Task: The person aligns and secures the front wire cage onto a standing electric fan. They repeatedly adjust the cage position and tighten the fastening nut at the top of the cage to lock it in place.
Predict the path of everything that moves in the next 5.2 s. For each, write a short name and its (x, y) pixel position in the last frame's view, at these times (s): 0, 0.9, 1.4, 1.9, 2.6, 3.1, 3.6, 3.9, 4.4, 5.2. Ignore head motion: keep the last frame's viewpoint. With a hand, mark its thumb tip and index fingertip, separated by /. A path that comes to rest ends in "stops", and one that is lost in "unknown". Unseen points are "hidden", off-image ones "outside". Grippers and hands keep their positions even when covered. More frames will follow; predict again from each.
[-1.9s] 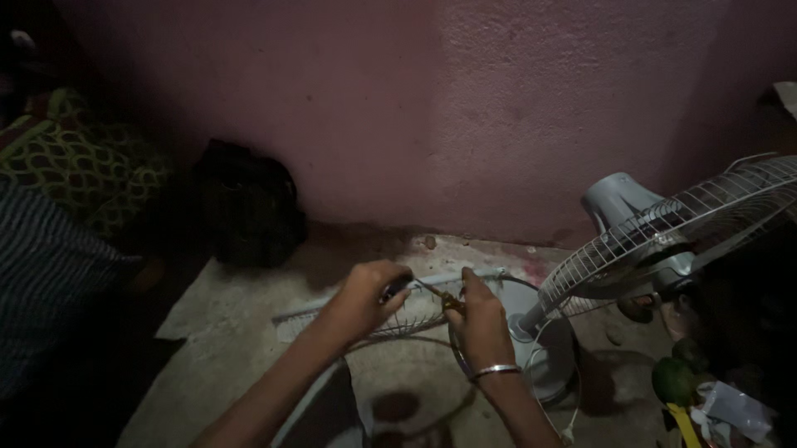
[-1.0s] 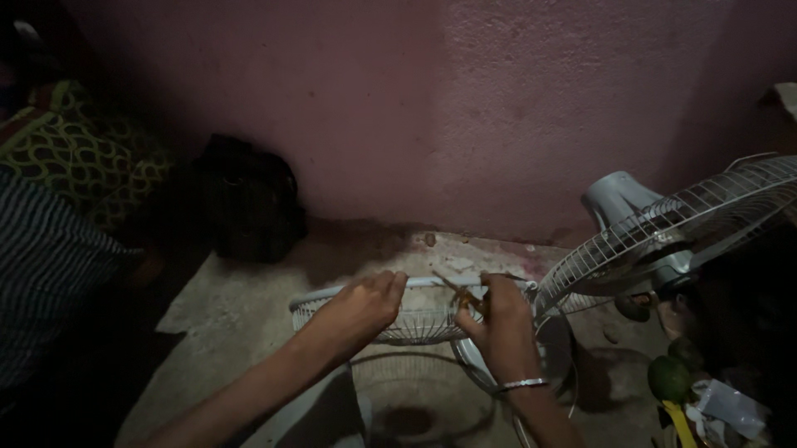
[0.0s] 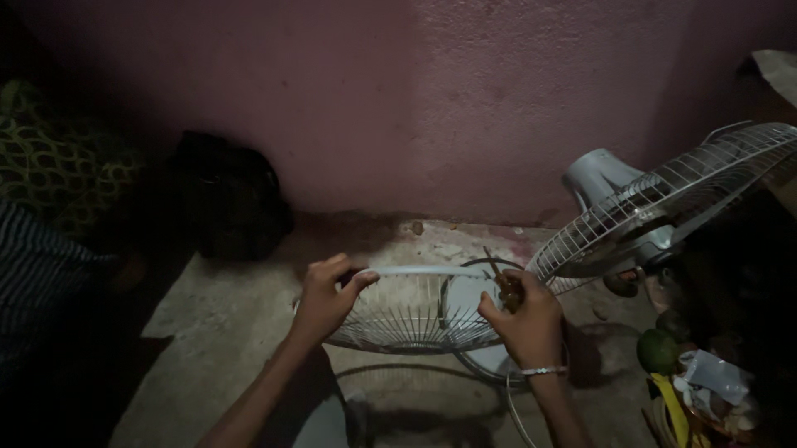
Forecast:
white wire front fan cage: (413, 314) (438, 350) (471, 363) (561, 357) (693, 389) (687, 396) (692, 395) (688, 378) (688, 356) (663, 307)
yellow-handled screwdriver: (502, 280) (551, 349) (647, 413) (740, 383) outside outside outside outside outside hidden
white electric fan with rear cage: (635, 229) (635, 229) (635, 229) (635, 229) (635, 229) (639, 224) (608, 221) (615, 224) (640, 224) (640, 224)
left hand: (375, 276)/(369, 272) (412, 309)/(412, 306) (451, 326)/(446, 320) (528, 291)/(515, 311) (621, 260)/(582, 193) (626, 198)/(642, 160) (568, 166)/(578, 139) (568, 181)/(542, 129) (528, 253)/(522, 234) (495, 187)/(493, 225)
right hand: (482, 295)/(503, 273) (520, 360)/(543, 335) (604, 415)/(637, 381) (663, 414)/(729, 360) outside outside outside outside outside outside

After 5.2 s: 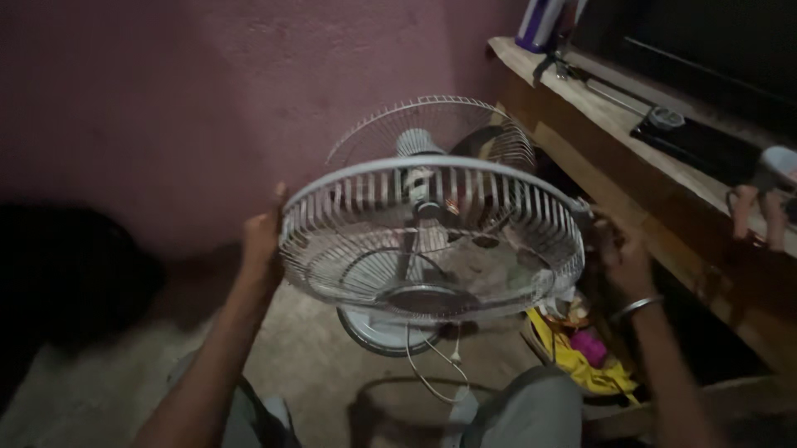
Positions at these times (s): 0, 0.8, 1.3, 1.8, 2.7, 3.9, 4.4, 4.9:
white wire front fan cage: (431, 243) (433, 209) (432, 208) (429, 209) (430, 210) (430, 201) stops
yellow-handled screwdriver: hidden (586, 212) (564, 196) (556, 198) (557, 196) hidden (551, 177) hidden
left hand: (280, 190)/(296, 223) (291, 164)/(301, 197) (303, 183)/(313, 215) (290, 191)/(307, 213) (289, 194)/(306, 212) (353, 211)/(316, 175) (349, 202)/(318, 178) (350, 201)/(317, 177)
right hand: (597, 221)/(582, 215) (569, 196)/(556, 193) (553, 182)/(540, 182) (546, 182)/(534, 187) (551, 180)/(536, 187) (549, 168)/(530, 176) (546, 163)/(532, 165) (549, 166)/(539, 170)

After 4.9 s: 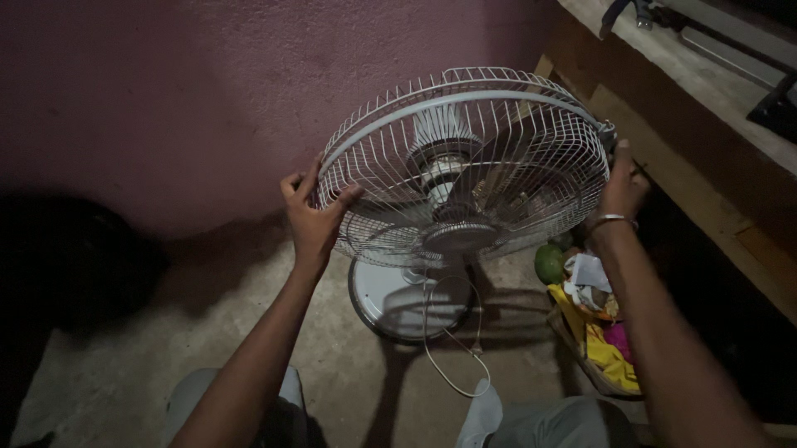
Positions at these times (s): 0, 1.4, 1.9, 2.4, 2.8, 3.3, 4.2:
left hand: (361, 191)/(323, 156) (400, 205)/(326, 150) (398, 192)/(325, 149) (398, 190)/(326, 150) (400, 190)/(327, 148) stops

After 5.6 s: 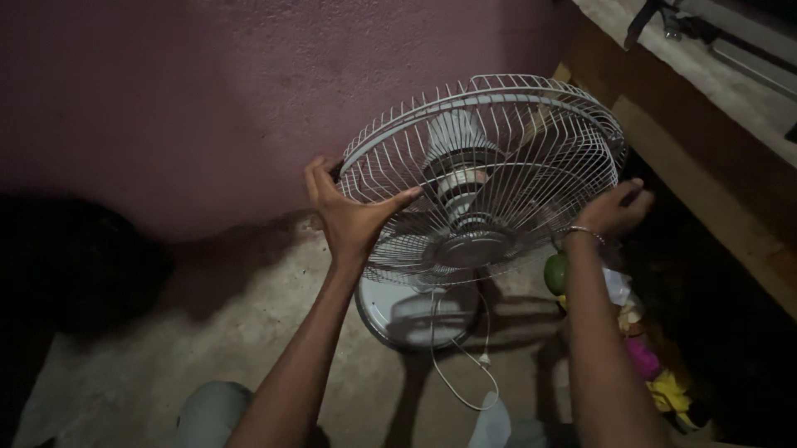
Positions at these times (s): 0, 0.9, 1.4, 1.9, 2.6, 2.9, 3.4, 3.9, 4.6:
white wire front fan cage: (476, 189) (478, 191) (490, 193) (498, 180) (488, 202) (490, 203) (486, 204) (487, 198) (482, 193)
yellow-handled screwdriver: (631, 197) (504, 278) (505, 277) (511, 270) (498, 279) (500, 282) (500, 283) (502, 277) (497, 273)
left hand: (415, 192)/(333, 157) (420, 194)/(337, 158) (430, 213)/(359, 153) (432, 203)/(359, 146) (446, 226)/(381, 159) (451, 225)/(386, 160) (451, 229)/(386, 162) (447, 224)/(382, 159) (437, 214)/(374, 153)
right hand: (639, 180)/(624, 189) (503, 261)/(488, 256) (512, 256)/(490, 253) (524, 248)/(498, 247) (509, 254)/(488, 257) (513, 259)/(488, 261) (510, 257)/(492, 257) (514, 253)/(492, 256) (509, 251)/(488, 250)

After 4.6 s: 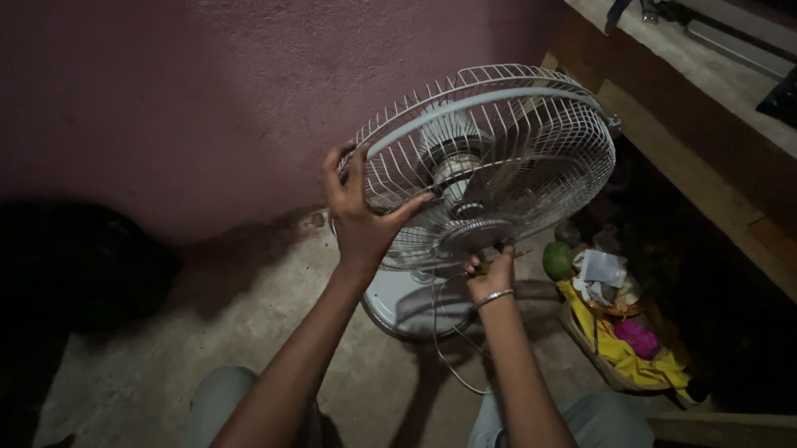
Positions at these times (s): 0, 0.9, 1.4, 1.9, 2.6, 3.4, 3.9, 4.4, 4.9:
left hand: (430, 201)/(367, 144) (427, 201)/(369, 146) (420, 196)/(361, 145) (432, 194)/(375, 143) (434, 192)/(376, 142) (435, 190)/(380, 141) (438, 192)/(380, 140) (439, 184)/(392, 132) (441, 118)/(435, 105)
right hand: (507, 239)/(486, 239) (506, 240)/(486, 241) (505, 234)/(486, 233) (508, 239)/(487, 237) (511, 231)/(495, 234) (512, 228)/(492, 232) stops

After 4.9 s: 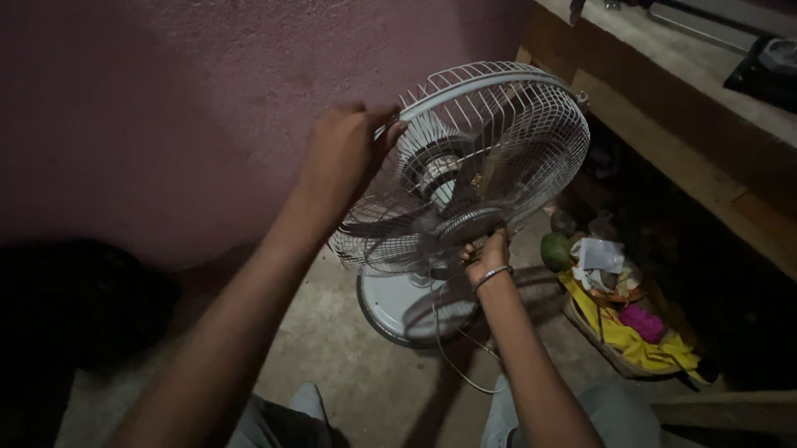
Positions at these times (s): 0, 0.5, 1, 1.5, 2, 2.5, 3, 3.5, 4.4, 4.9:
white wire front fan cage: (461, 177) (458, 177) (456, 176) (455, 177) (405, 204) (397, 205) (402, 204) (433, 195) (451, 191) (453, 187)
yellow-handled screwdriver: (476, 255) (475, 250) (476, 249) (486, 250) (512, 214) (488, 169) (486, 168) hidden hidden hidden
left hand: (403, 128)/(397, 116) (394, 118)/(398, 115) (412, 139)/(399, 125) (410, 134)/(391, 131) (409, 129)/(394, 123) (406, 129)/(390, 127) (411, 132)/(395, 125) (423, 150)/(397, 124) (426, 125)/(427, 114) (456, 116)/(450, 113)
right hand: (501, 223)/(481, 229) (499, 221)/(482, 223) (501, 220)/(481, 226) (499, 227)/(481, 229) (500, 211)/(496, 211) (482, 152)/(487, 141) (476, 132)/(488, 167) (490, 124)/(516, 171) (510, 112)/(539, 157) (508, 102)/(536, 141)

